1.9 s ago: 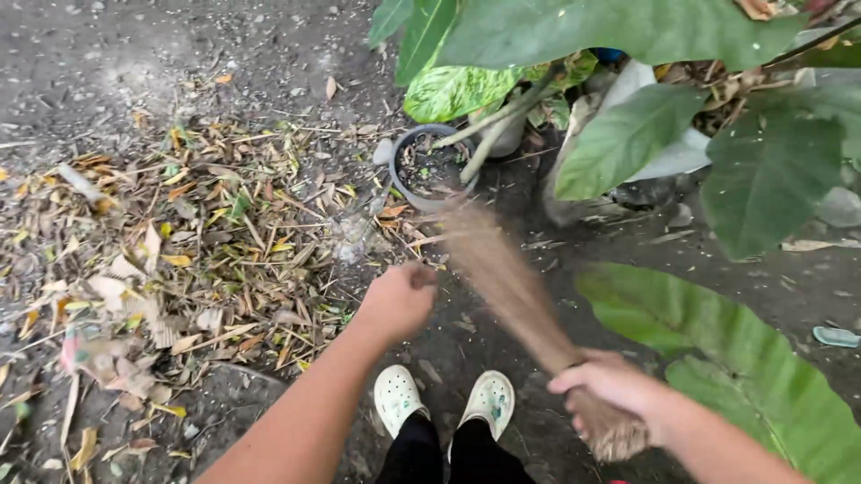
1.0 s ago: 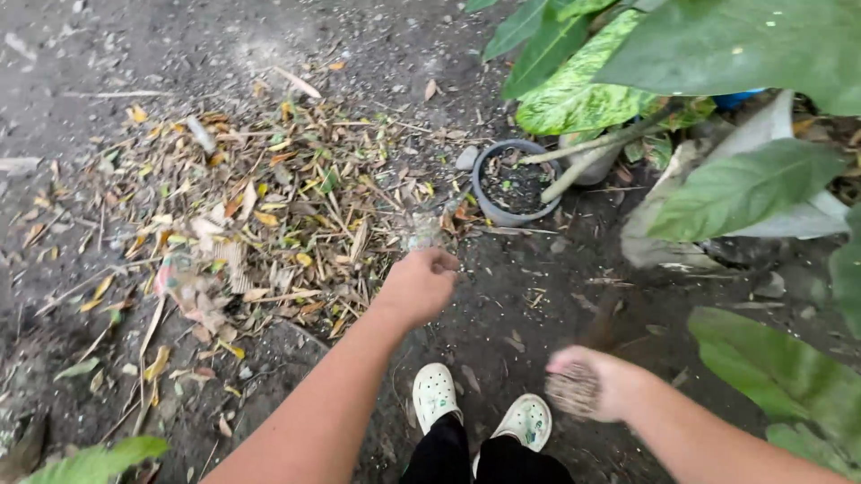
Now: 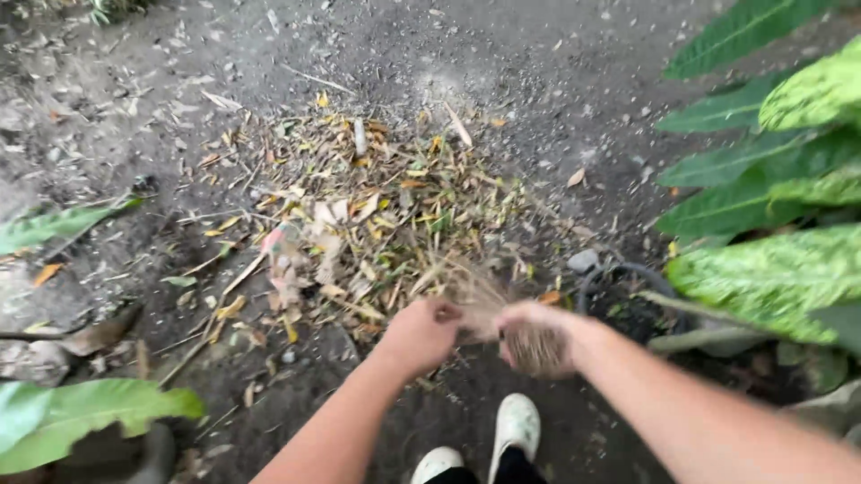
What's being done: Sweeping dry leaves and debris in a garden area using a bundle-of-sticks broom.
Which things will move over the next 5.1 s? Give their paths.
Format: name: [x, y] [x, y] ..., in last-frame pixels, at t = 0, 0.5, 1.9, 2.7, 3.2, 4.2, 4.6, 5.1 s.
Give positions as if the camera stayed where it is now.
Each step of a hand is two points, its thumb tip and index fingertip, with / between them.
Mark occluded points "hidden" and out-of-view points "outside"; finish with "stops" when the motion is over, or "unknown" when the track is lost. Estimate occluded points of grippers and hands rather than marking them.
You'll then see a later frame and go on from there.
stick broom with black band: [500, 323] [539, 252] outside outside outside outside outside outside
pile of dry leaves and debris: [370, 222] [361, 208] [309, 66] stops
left hand: [455, 322]/[458, 315] [494, 230]/[494, 225] outside outside outside outside outside outside
right hand: [506, 327]/[513, 344] [555, 270]/[559, 284] outside outside outside outside outside outside

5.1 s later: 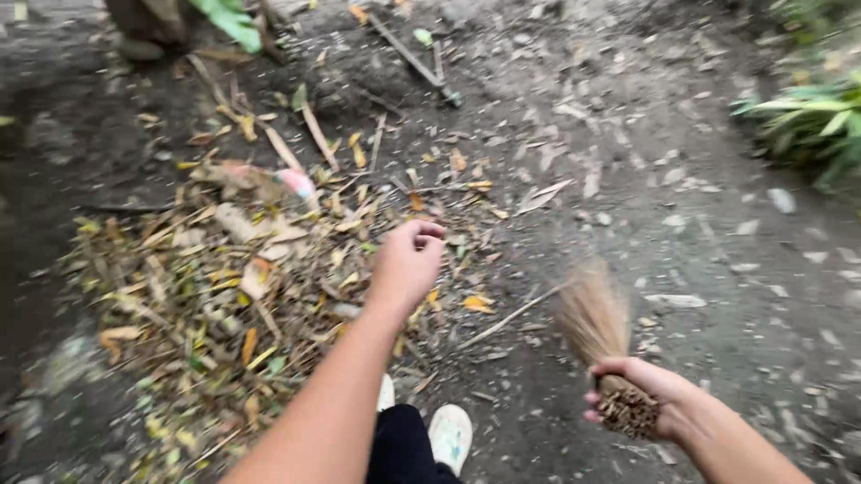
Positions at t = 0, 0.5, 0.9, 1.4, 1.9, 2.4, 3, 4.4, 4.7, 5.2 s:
stick broom with black band: [605, 352] [447, 304] [473, 246] [585, 166] [548, 82] [417, 105] [398, 20] outside outside [738, 32]
pile of dry leaves and debris: [242, 296] [205, 262] [246, 252] [312, 173] [351, 92] [276, 114] [315, 92] [383, 88] stops
left hand: [431, 240]/[436, 233] [367, 237]/[373, 231] [390, 192]/[395, 189] [464, 115]/[465, 114] [473, 52]/[473, 52] [390, 12]/[391, 15] outside outside outside [787, 29]/[772, 46]
right hand: [587, 364]/[587, 372] [473, 352]/[476, 345] [476, 261]/[483, 270] [564, 179]/[567, 186] [570, 96]/[560, 107] [446, 106]/[446, 117] [397, 21]/[400, 30] outside outside [730, 39]/[734, 34]

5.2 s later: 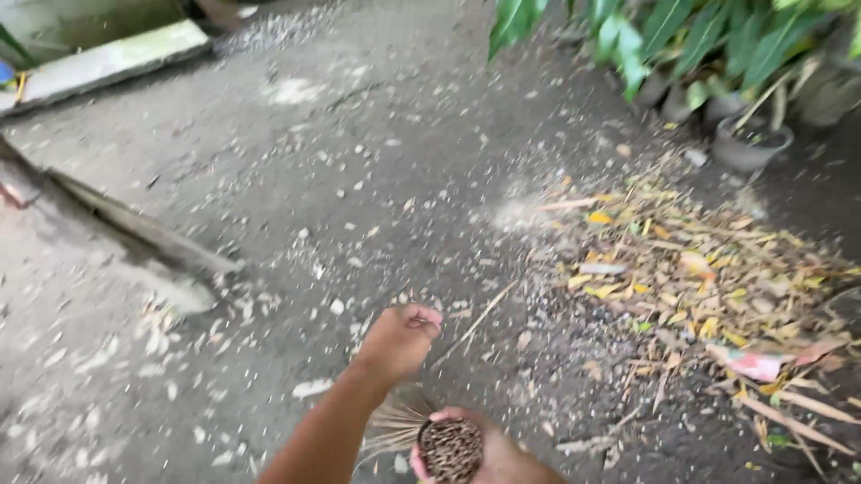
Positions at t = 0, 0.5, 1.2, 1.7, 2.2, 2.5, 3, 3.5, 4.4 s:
stick broom with black band: [430, 437] [641, 426] [704, 263] [699, 251] [712, 236] [725, 242] [738, 267] [626, 234] outside
left hand: [436, 328]/[441, 323] [521, 351]/[523, 345] [680, 218]/[678, 213] [696, 201]/[688, 196] [723, 177]/[714, 175] [760, 168]/[739, 169] [809, 155]/[768, 167] [593, 143]/[570, 168] outside
right hand: [446, 412]/[437, 430] [636, 418]/[633, 428] [686, 221]/[672, 231] [703, 214]/[684, 211] [712, 198]/[696, 194] [729, 200]/[715, 198] [737, 223]/[715, 228] [637, 177]/[603, 175] outside

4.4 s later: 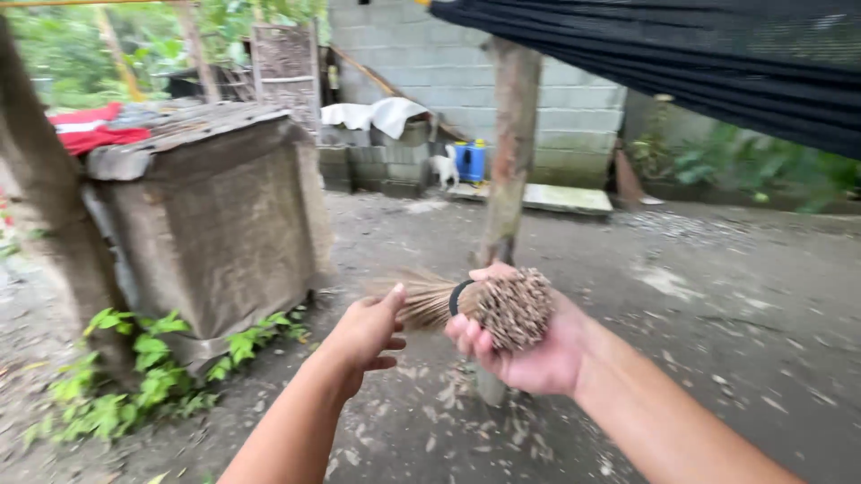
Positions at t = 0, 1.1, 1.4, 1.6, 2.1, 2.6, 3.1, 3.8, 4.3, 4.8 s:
stick broom with black band: [457, 300] [292, 231] [327, 189] [365, 169] [436, 118] [468, 100] [510, 92] [586, 97] [653, 102] [735, 115]
left hand: [403, 284]/[406, 299] [277, 218]/[276, 237] [298, 186]/[297, 198] [326, 163]/[326, 173] [412, 116]/[414, 123] [461, 103]/[468, 111] [503, 93]/[513, 102] [585, 85]/[592, 95] [658, 86]/[669, 93] [737, 103]/[747, 108]
right hand: [483, 270]/[464, 304] [327, 245]/[327, 245] [337, 198]/[340, 202] [362, 169]/[366, 175] [429, 114]/[432, 122] [464, 97]/[466, 106] [506, 90]/[508, 99] [585, 90]/[585, 98] [647, 94]/[647, 102] [733, 110]/[730, 117]

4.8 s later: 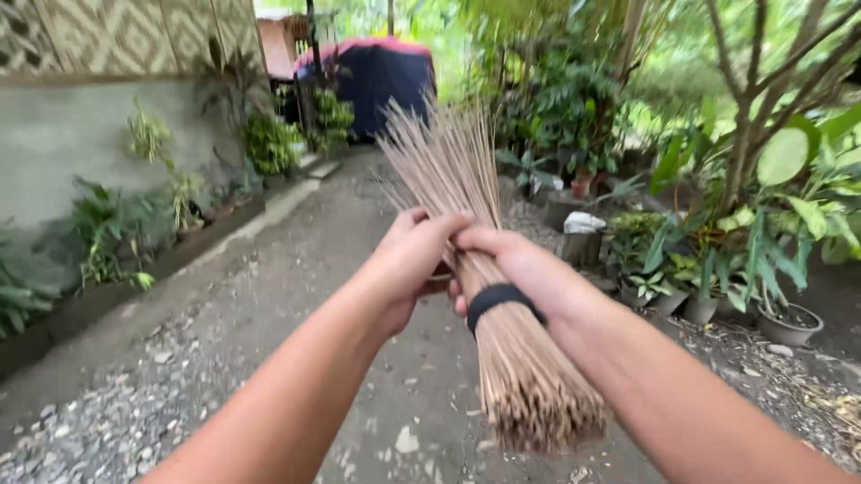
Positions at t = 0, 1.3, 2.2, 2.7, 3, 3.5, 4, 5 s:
stick broom with black band: [478, 262] [391, 139] [361, 125] [361, 121] [357, 114] [350, 103] [358, 102] [383, 100]
left hand: [462, 221]/[445, 222] [384, 123]/[388, 131] [352, 119]/[355, 125] [354, 117]/[357, 120] [348, 109]/[352, 112] [343, 102]/[345, 104] [353, 101]/[355, 103] [378, 100]/[379, 102]
right hand: [459, 249]/[448, 272] [385, 130]/[381, 140] [358, 120]/[354, 127] [357, 113]/[352, 118] [352, 106]/[349, 111] [345, 99]/[343, 102] [355, 97]/[353, 100] [382, 100]/[380, 100]

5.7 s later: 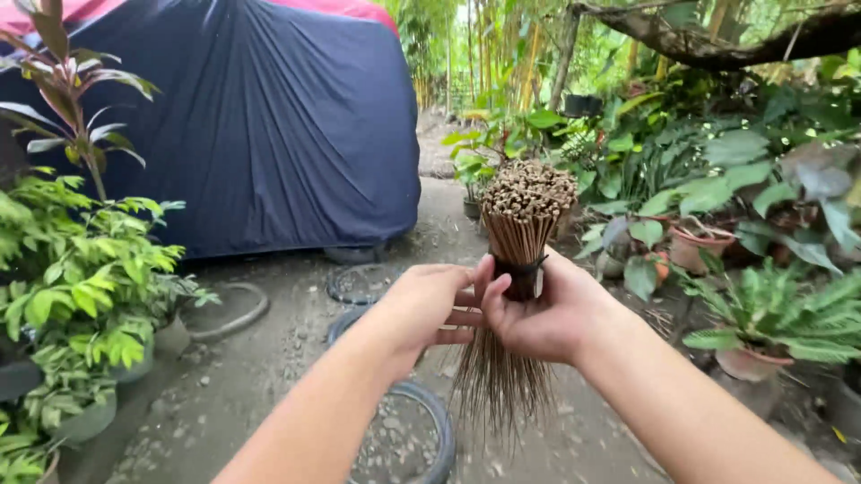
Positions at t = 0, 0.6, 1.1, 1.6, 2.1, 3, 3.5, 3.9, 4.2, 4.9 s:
stick broom with black band: [517, 276] [499, 145] [528, 127] [529, 135] [514, 138] [493, 119] [469, 108] [461, 100] [456, 92] [449, 87]
left hand: [482, 250]/[494, 278] [474, 129]/[484, 142] [510, 123]/[517, 131] [510, 140]/[513, 147] [498, 137]/[499, 144] [482, 113]/[484, 121] [460, 104]/[462, 110] [454, 95]/[456, 101] [449, 89]/[451, 94] [442, 85]/[444, 87]
right hand: [512, 224]/[499, 238] [498, 121]/[489, 127] [525, 116]/[519, 120] [521, 137]/[518, 135] [511, 125]/[508, 134] [489, 110]/[487, 116] [466, 98]/[463, 106] [458, 90]/[456, 96] [453, 84]/[451, 89] [446, 80]/[445, 85]

